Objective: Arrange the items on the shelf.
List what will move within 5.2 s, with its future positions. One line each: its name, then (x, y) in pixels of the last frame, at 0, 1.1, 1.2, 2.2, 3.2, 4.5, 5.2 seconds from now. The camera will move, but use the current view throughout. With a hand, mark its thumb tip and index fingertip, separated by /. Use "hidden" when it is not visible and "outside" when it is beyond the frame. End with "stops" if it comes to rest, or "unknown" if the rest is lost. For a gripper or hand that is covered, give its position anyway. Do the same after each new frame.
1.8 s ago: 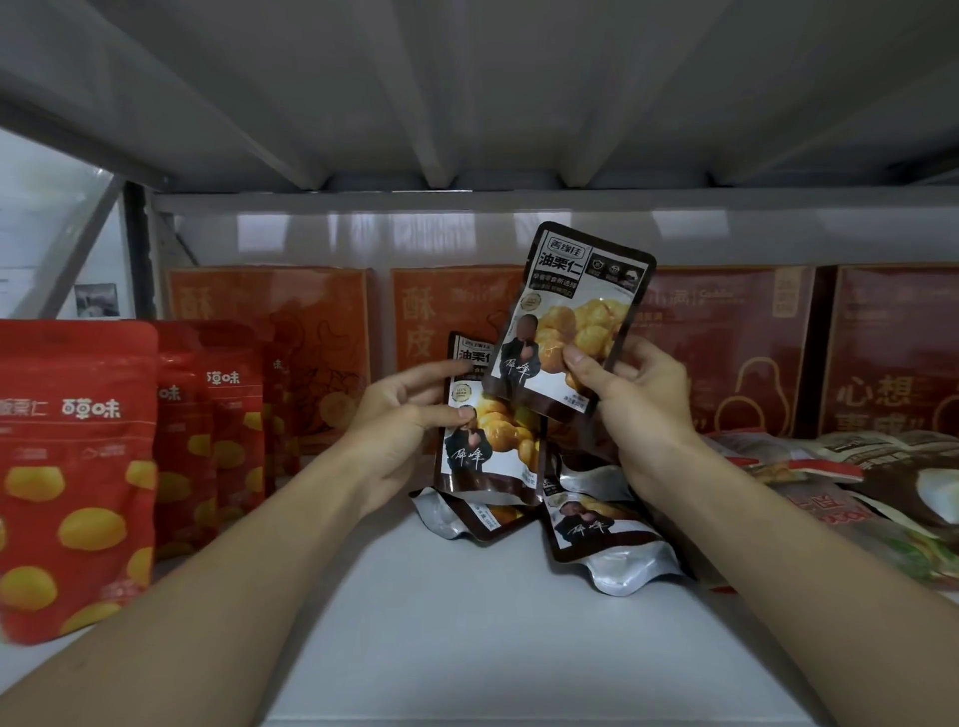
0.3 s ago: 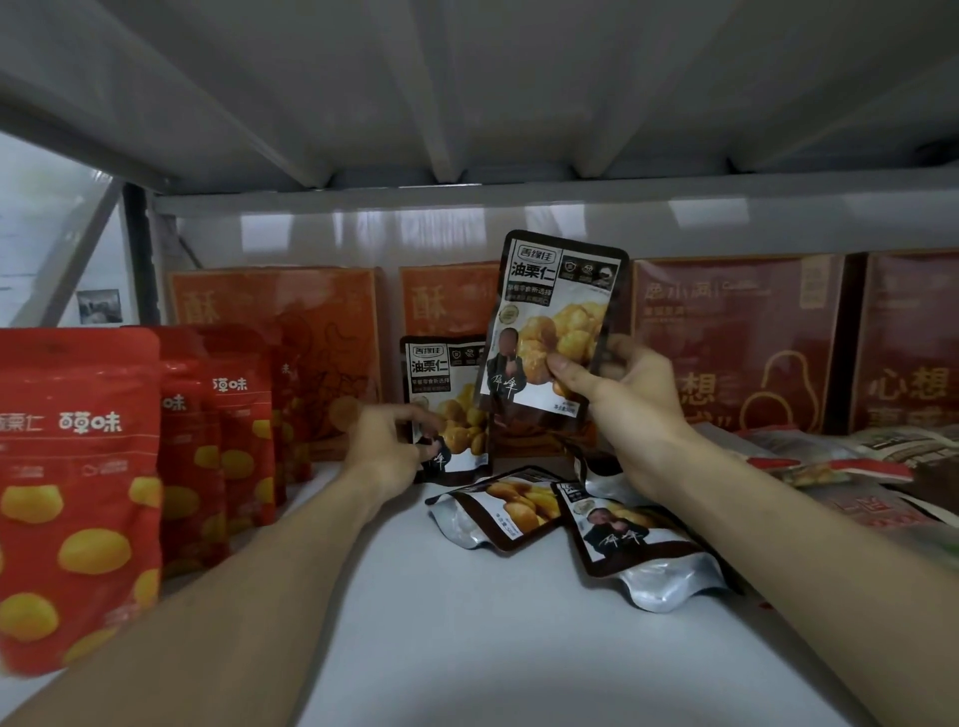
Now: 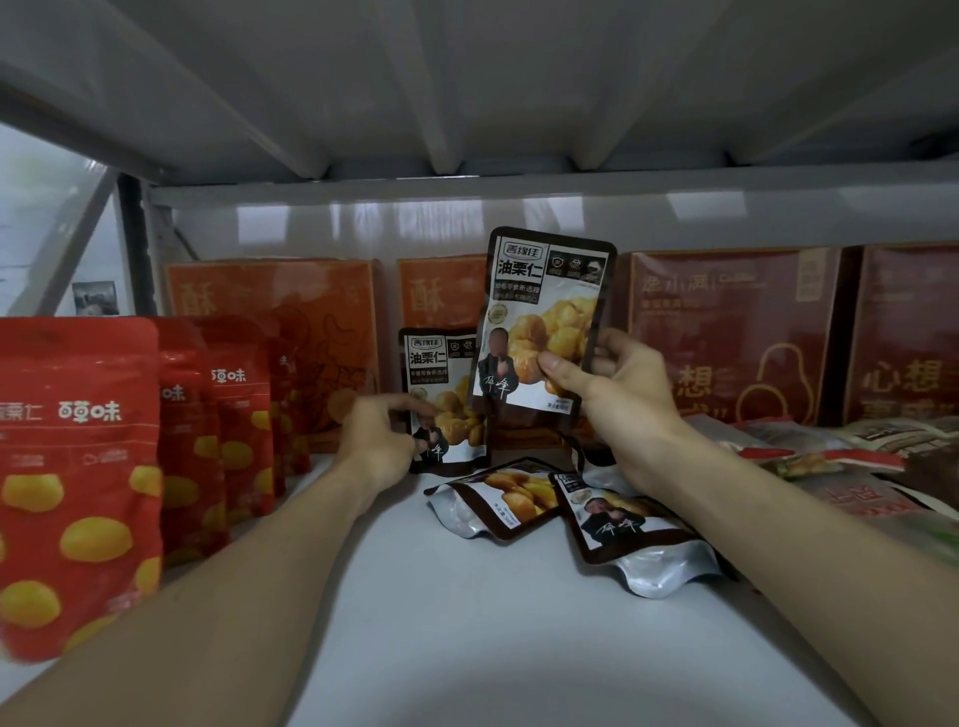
brown and white chestnut pouch: (542, 321) (406, 398) (408, 402) (405, 407) (556, 440) stops
brown and white chestnut pouch: (498, 499) (498, 499) (498, 499) (498, 499) (498, 499) (531, 507) (508, 455)
brown and white chestnut pouch: (599, 465) hidden hidden hidden (610, 471) (648, 358) (678, 343)
left hand: (422, 446)/(439, 412) (433, 458)/(426, 426) (433, 461)/(427, 431) (430, 478)/(414, 433) (508, 475)/(502, 492) (518, 508)/(491, 480) (477, 515)/(445, 443)
right hand: (541, 350)/(560, 327) (468, 494)/(488, 436) (474, 495)/(494, 437) (488, 485)/(514, 418) (580, 427)/(599, 428) (658, 399)/(647, 392) (642, 405)/(637, 389)

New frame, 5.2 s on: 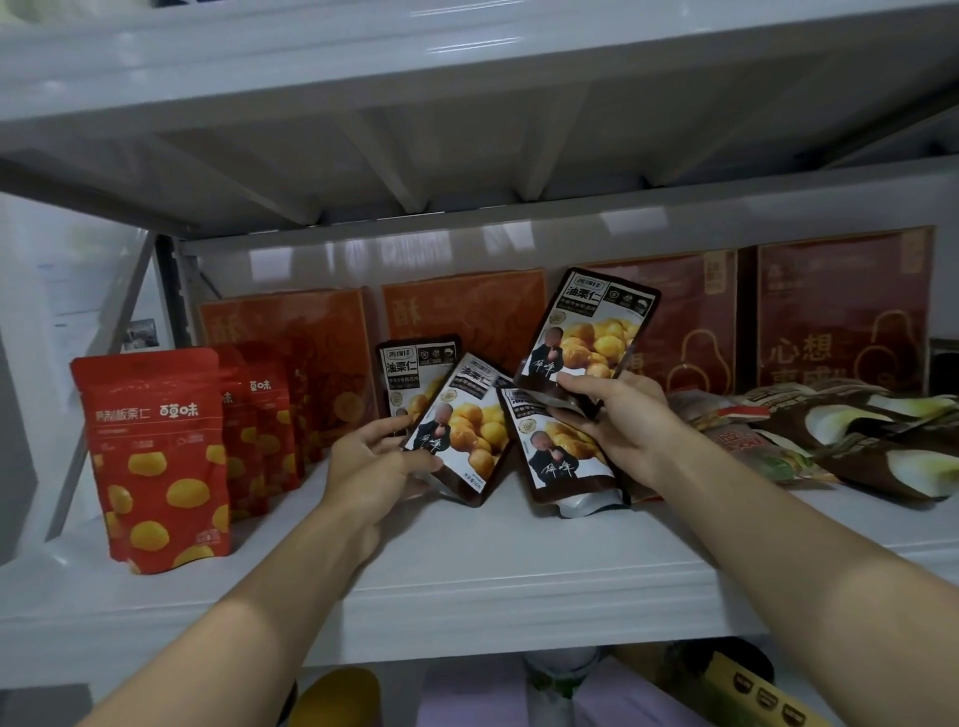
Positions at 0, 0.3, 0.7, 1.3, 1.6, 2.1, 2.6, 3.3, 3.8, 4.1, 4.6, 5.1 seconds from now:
brown and white chestnut pouch: (465, 427) (454, 420) (427, 413) (413, 414) (420, 411) (421, 411) (438, 366) hidden hidden hidden hidden hidden
brown and white chestnut pouch: (589, 337) (592, 339) (582, 348) (571, 350) (571, 346) (578, 331) (381, 383) (411, 420) stops
left hand: (442, 469)/(420, 423) (433, 479)/(422, 431) (423, 489)/(400, 445) (404, 487)/(386, 441) (417, 480)/(397, 435) (401, 455)/(370, 413) (370, 420)/(388, 415) (396, 469)/(401, 444) (397, 475)/(396, 456) (398, 477)/(386, 447) (417, 518)/(381, 507) (534, 527)/(474, 487)
right hand: (557, 384)/(559, 373) (555, 387)/(562, 376) (550, 394)/(557, 376) (543, 402)/(551, 382) (542, 406)/(551, 382) (542, 391)/(559, 363) (391, 447)/(409, 422) (408, 481)/(441, 446) (408, 481)/(441, 459) (419, 480)/(469, 423) (495, 527)/(514, 454) (615, 515)/(630, 476)

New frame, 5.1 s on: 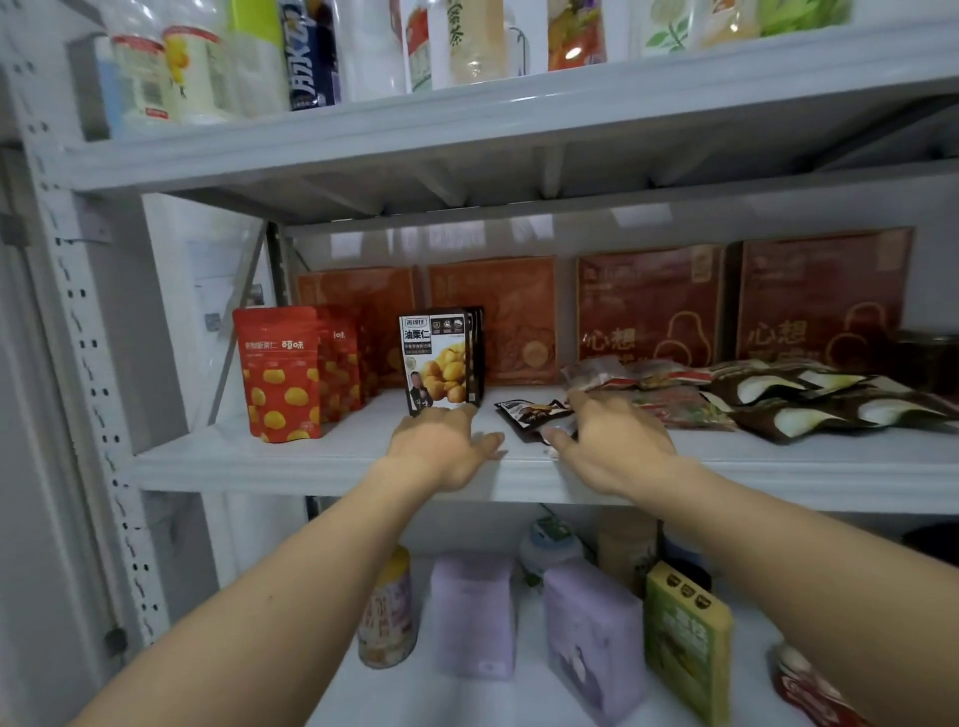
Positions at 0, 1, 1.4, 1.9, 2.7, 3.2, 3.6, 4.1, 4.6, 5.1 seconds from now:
brown and white chestnut pouch: (536, 417) (536, 389) (533, 374) (469, 367) (422, 373) stops
left hand: (500, 427)/(471, 406) (540, 422)/(514, 385) (523, 432)/(490, 364) (460, 410)/(442, 360) (421, 408)/(403, 370) (417, 397)/(426, 388) (418, 393)/(425, 389) (379, 427)/(359, 408) (294, 458)/(280, 444) (243, 452)/(249, 434)
right hand: (547, 421)/(571, 405) (549, 398)/(563, 414) (534, 409)/(560, 392) (475, 404)/(496, 378) (419, 412)/(458, 366) (431, 408)/(485, 368) (429, 411)/(464, 384) (434, 425)/(467, 426) (331, 444)/(379, 440) (253, 440)/(324, 421)

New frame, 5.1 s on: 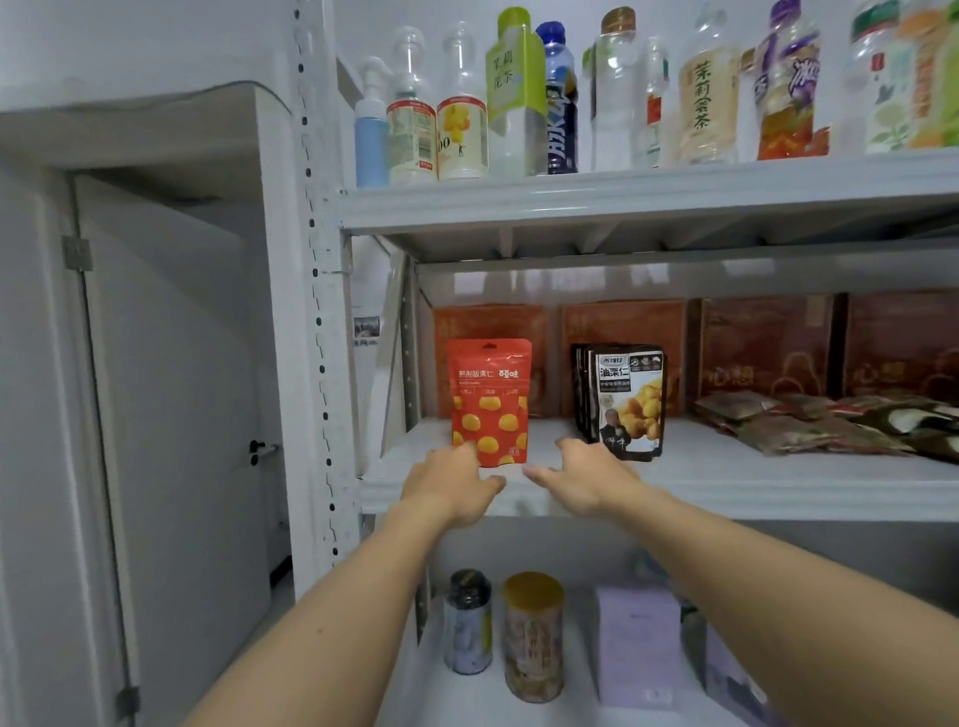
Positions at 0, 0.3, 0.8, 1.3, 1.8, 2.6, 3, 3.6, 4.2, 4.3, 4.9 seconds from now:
small dried longan packet: (737, 405) (737, 405) (737, 405) (737, 405) (737, 405) (737, 405) (737, 405) (737, 405) (725, 405) (729, 397) (722, 369)
left hand: (504, 474)/(485, 458) (490, 461)/(466, 421) (486, 451)/(473, 424) (491, 445)/(475, 429) (482, 464)/(468, 445) (696, 501)/(664, 453) (835, 481)/(782, 443) (775, 406)/(740, 400) (719, 400)/(716, 389) (717, 393)/(719, 378) (754, 359)/(741, 358)
right hand: (523, 461)/(560, 446) (517, 455)/(536, 430) (498, 451)/(502, 442) (502, 446)/(504, 442) (527, 466)/(542, 458) (747, 509)/(751, 483) (895, 491)/(887, 459) (818, 410)/(810, 395) (742, 392)/(743, 385) (743, 387)/(746, 371) (752, 384)/(761, 358)

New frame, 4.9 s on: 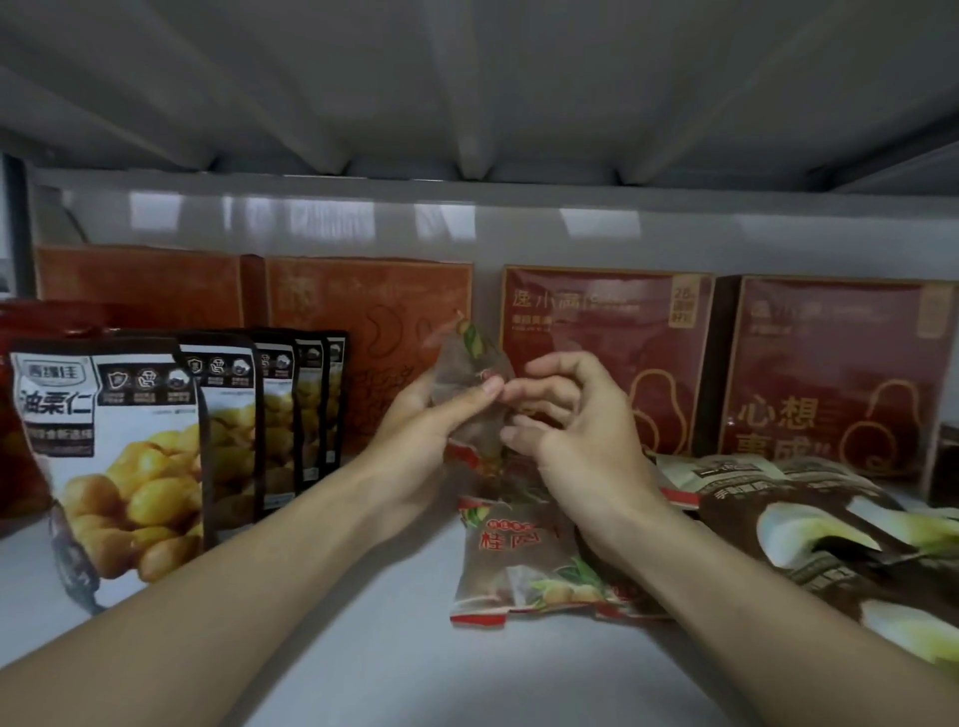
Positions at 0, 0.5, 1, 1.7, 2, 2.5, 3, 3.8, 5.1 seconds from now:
small dried longan packet: (472, 396) (477, 394) (477, 410) (483, 415) (457, 435) (443, 462) (453, 481) stops
left hand: (499, 383)/(504, 377) (479, 374)/(492, 359) (487, 397)/(484, 375) (469, 400)/(461, 382) (444, 412)/(432, 397) (428, 446)/(429, 440) (466, 465)/(446, 455) (467, 479)/(437, 444) (476, 519)/(478, 475)
right hand: (505, 435)/(521, 381) (505, 404)/(534, 384) (492, 440)/(518, 386) (498, 417)/(502, 409) (478, 466)/(491, 433) (529, 494)/(515, 472) (555, 495)/(527, 469) (556, 496)/(528, 472) (525, 585)/(517, 521)

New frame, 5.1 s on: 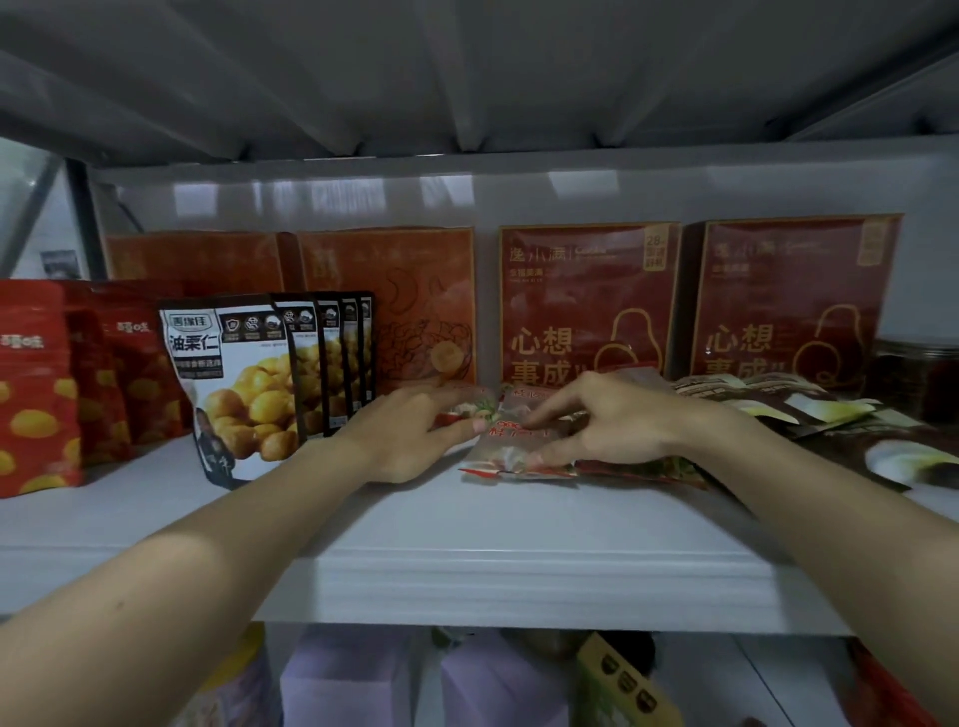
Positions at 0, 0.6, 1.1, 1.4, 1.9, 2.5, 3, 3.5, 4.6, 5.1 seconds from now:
small dried longan packet: (514, 448) (462, 444) (451, 442) (450, 441) (455, 440) (456, 442) (471, 435) stops
small dried longan packet: (647, 466) (647, 466) (647, 466) (647, 466) (647, 466) (614, 444) (606, 411) (574, 399) (537, 419) (526, 437)
left hand: (486, 419)/(486, 394) (454, 441)/(456, 402) (440, 439)/(446, 407) (438, 436)/(444, 400) (435, 435)/(436, 402) (470, 457)/(476, 404) (520, 427)/(521, 372) (573, 398)/(561, 315) (522, 418)/(518, 357) (499, 442)/(478, 405)
right hand: (522, 454)/(517, 422) (455, 458)/(458, 420) (457, 446)/(464, 405) (455, 453)/(457, 408) (468, 428)/(471, 398) (619, 475)/(605, 445) (633, 364)/(603, 362) (611, 352)/(597, 343) (543, 424)/(549, 366) (532, 420)/(530, 401)

